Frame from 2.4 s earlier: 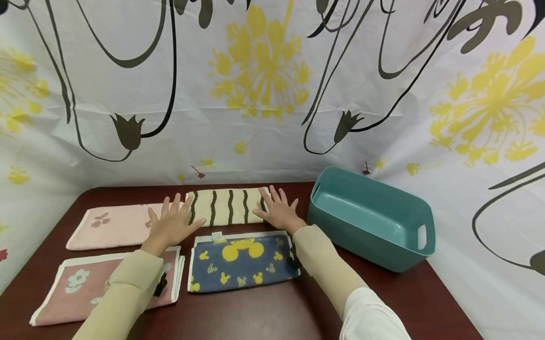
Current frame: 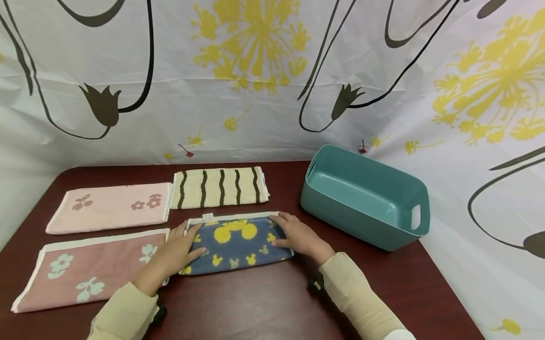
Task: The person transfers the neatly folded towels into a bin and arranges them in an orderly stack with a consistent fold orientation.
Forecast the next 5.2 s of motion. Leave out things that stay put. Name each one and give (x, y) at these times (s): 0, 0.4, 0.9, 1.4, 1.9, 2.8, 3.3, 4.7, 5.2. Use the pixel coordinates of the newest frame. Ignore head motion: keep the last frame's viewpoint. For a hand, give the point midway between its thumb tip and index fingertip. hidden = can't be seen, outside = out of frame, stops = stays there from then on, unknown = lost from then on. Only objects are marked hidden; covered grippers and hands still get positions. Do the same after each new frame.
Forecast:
blue towel with yellow mouse pattern: (237, 244) (237, 244) (236, 245) (236, 244) (237, 243) (248, 227) (262, 216) (303, 196) (320, 195)
left hand: (208, 236) (209, 236) (210, 238) (210, 239) (209, 236) (217, 218) (230, 204) (274, 178) (291, 175)
right hand: (274, 230) (274, 231) (274, 231) (274, 229) (279, 227) (296, 215) (310, 206) (352, 192) (368, 193)

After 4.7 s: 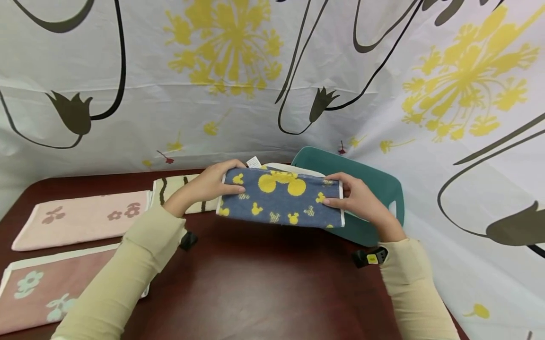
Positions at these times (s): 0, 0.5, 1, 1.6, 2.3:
blue towel with yellow mouse pattern: (282, 196) (299, 195) (313, 191) (328, 183) (337, 181)
left hand: (252, 180) (270, 177) (286, 170) (304, 163) (315, 160)
right hand: (329, 191) (344, 191) (359, 189) (374, 185) (381, 183)

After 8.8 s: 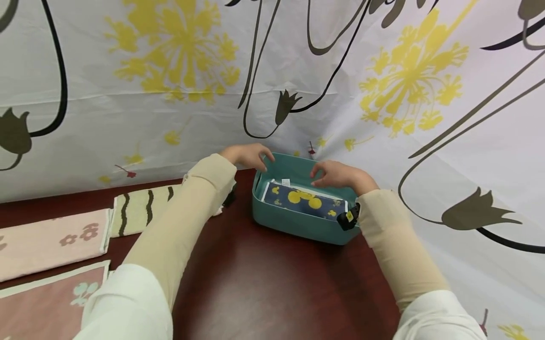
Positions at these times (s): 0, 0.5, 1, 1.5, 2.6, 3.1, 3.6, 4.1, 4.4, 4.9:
left hand: (275, 166) (254, 165) (234, 169) (216, 174) (171, 183) (153, 191) (142, 202) (137, 210) (135, 211) (136, 215)
right hand: (315, 182) (297, 183) (286, 184) (269, 185) (231, 187) (222, 191) (218, 194) (217, 199) stops

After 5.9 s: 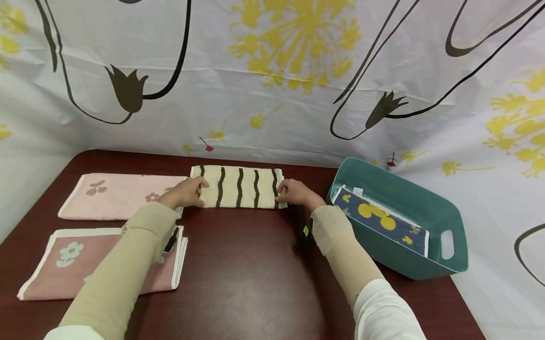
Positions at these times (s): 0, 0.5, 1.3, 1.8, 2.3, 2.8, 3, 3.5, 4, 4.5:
right hand: (282, 196) (282, 196) (281, 197) (279, 197) (281, 196) (283, 193) (285, 193) (289, 192) stops

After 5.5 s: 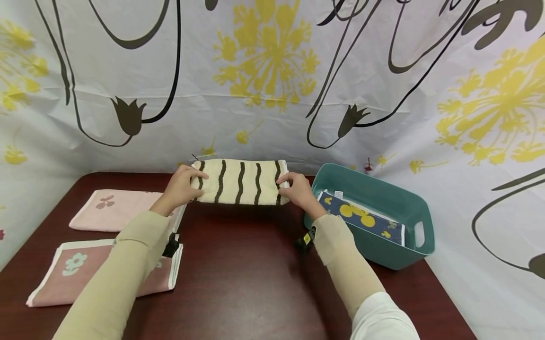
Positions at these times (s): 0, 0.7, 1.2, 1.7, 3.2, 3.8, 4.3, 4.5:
cream towel with dark wavy stripes: (240, 181) (241, 173) (248, 170) (260, 167) (296, 163) (315, 169) (328, 171) (332, 172)
left hand: (210, 185) (209, 177) (216, 174) (228, 170) (265, 163) (284, 166) (295, 167) (300, 168)
right hand: (284, 187) (286, 179) (294, 176) (306, 174) (344, 175) (363, 181) (376, 185) (381, 186)

